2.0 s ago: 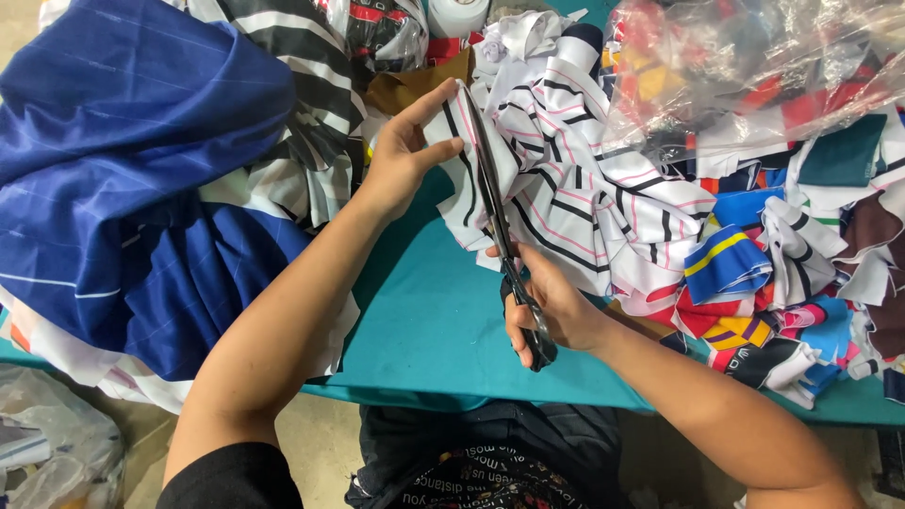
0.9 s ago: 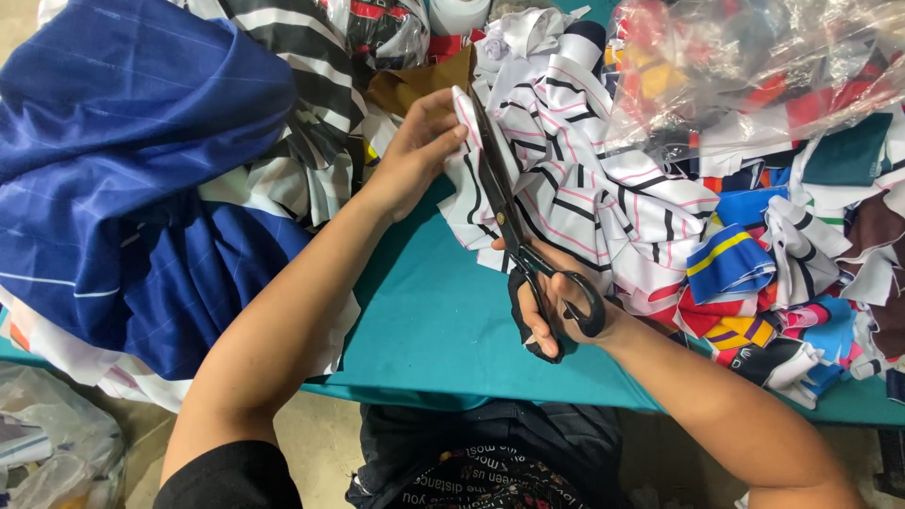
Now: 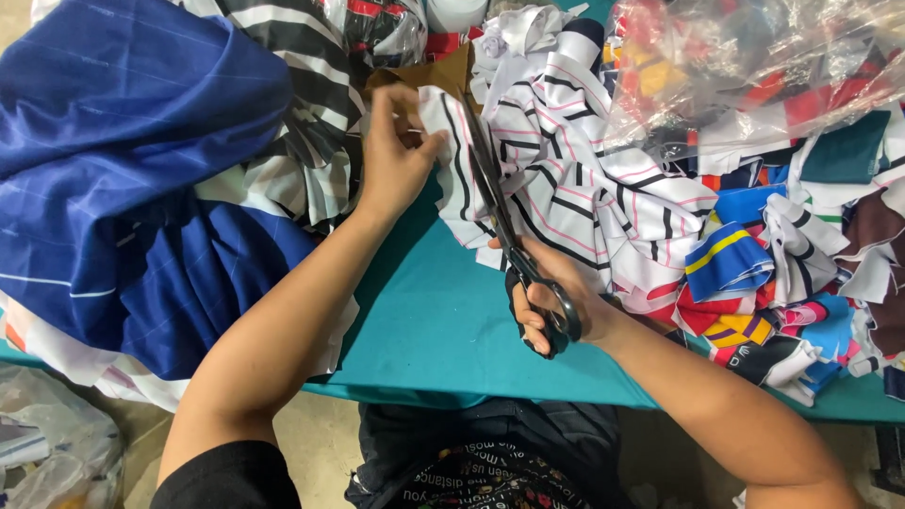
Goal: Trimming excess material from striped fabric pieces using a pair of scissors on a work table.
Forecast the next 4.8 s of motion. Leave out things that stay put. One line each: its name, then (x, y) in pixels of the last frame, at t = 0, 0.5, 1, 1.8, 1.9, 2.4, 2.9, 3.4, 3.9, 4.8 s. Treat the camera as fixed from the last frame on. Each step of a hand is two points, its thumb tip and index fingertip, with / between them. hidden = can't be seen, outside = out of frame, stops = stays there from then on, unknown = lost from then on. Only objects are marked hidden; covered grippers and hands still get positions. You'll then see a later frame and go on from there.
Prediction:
left hand: (445, 133)/(417, 105) (473, 140)/(472, 115) (454, 128)/(459, 98) (466, 151)/(455, 86) (469, 153)/(456, 83) (470, 158)/(455, 82) (466, 157)/(451, 80) (460, 153)/(451, 81) (450, 141)/(440, 93) (462, 155)/(456, 86)
right hand: (538, 293)/(490, 247) (528, 276)/(492, 246) (524, 289)/(491, 254) (532, 294)/(491, 242) (524, 294)/(492, 241) (514, 300)/(489, 242) (511, 303)/(487, 247) (518, 315)/(488, 246) (520, 305)/(484, 243) (506, 312)/(483, 248)

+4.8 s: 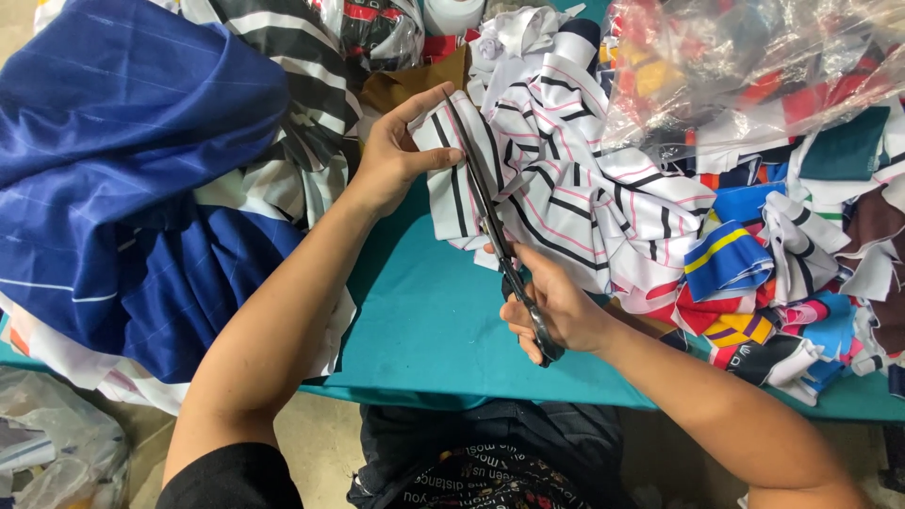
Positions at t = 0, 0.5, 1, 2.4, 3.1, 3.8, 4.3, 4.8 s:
left hand: (458, 157)/(452, 89) (439, 113)/(453, 120) (439, 113)/(450, 128) (449, 118)/(467, 133) (462, 125)/(465, 146) (442, 116)/(439, 138) (441, 117)/(447, 140) (449, 121)/(455, 141)

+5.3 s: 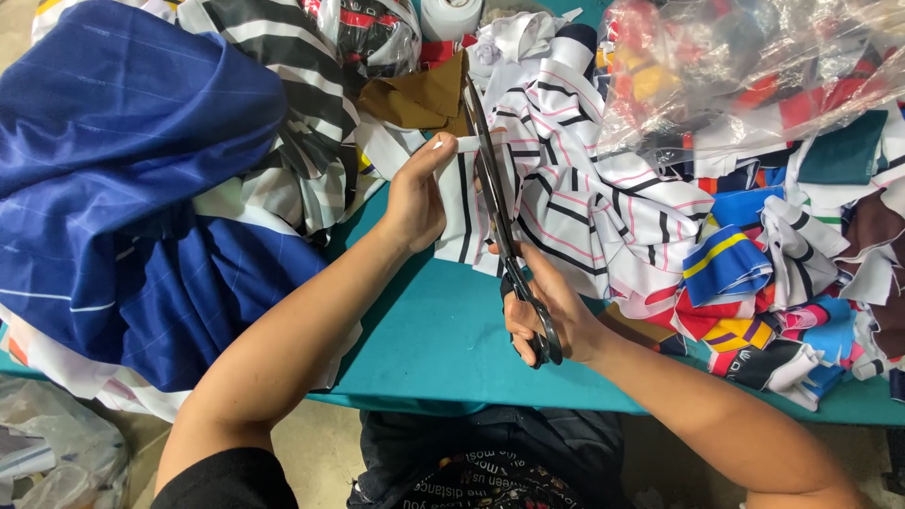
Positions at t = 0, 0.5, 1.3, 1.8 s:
black tailor scissors: (506, 250) (503, 247) (501, 249) (511, 230)
left hand: (450, 134)/(453, 153) (446, 134)/(462, 153) (445, 136)/(472, 144) (454, 138)/(461, 151)
right hand: (505, 299)/(486, 247) (502, 305)/(483, 251) (492, 302)/(480, 253) (504, 293)/(505, 227)

